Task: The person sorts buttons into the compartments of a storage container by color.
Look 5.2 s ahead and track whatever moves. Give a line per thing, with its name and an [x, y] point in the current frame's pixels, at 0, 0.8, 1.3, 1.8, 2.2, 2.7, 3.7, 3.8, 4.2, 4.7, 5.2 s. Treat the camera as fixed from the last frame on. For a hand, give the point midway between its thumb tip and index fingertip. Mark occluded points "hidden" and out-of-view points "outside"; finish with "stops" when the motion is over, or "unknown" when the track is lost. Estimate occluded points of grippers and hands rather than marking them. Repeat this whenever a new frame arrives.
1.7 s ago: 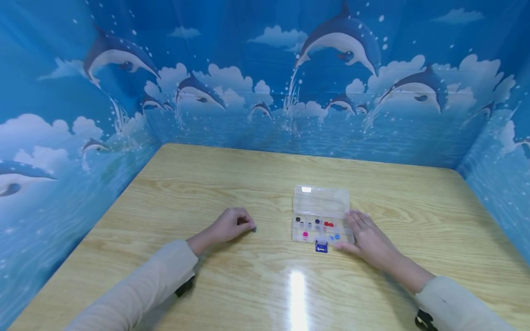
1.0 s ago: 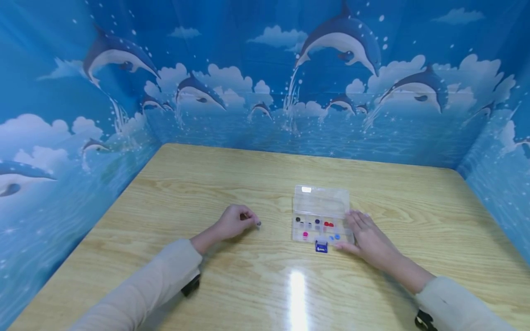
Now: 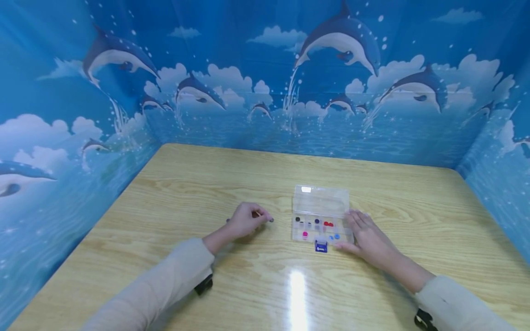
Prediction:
small gray button: [271, 220] [290, 218] [311, 217] [325, 218] [331, 219] [338, 223] [340, 225] stops
left hand: [269, 219] [288, 216] [309, 216] [323, 218] [330, 219] [338, 222] [343, 225] [343, 225] [340, 218] [325, 214] [311, 211]

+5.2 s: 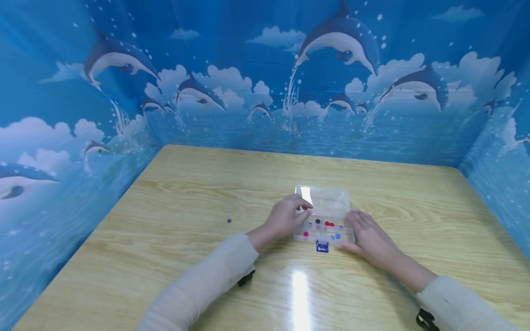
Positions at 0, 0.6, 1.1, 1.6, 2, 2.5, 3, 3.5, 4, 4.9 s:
left hand: [311, 211] [295, 210] [285, 211] [273, 212] [265, 215] [253, 217] [245, 217] [239, 220] [233, 222] [231, 221]

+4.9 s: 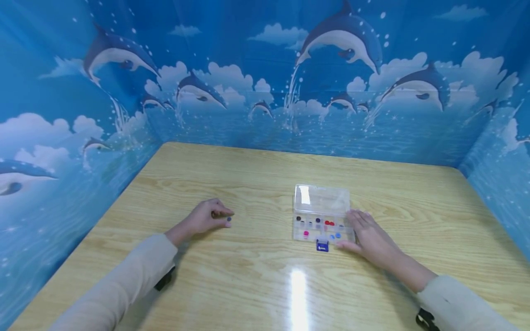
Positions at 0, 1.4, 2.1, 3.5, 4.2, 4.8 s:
small gray button: [229, 219] [229, 220] [230, 217] [248, 212] [259, 211] [268, 212]
left hand: [231, 220] [226, 220] [227, 216] [245, 212] [256, 211] [264, 211]

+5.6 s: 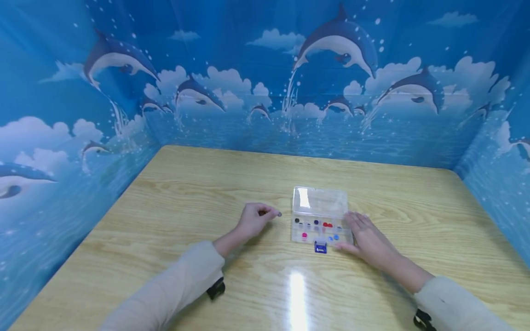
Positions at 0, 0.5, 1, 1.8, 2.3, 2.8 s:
small gray button: [279, 214] [291, 214] [306, 216] [328, 214] [335, 219] hidden
left hand: [276, 214] [289, 214] [303, 215] [327, 214] [334, 219] [340, 224]

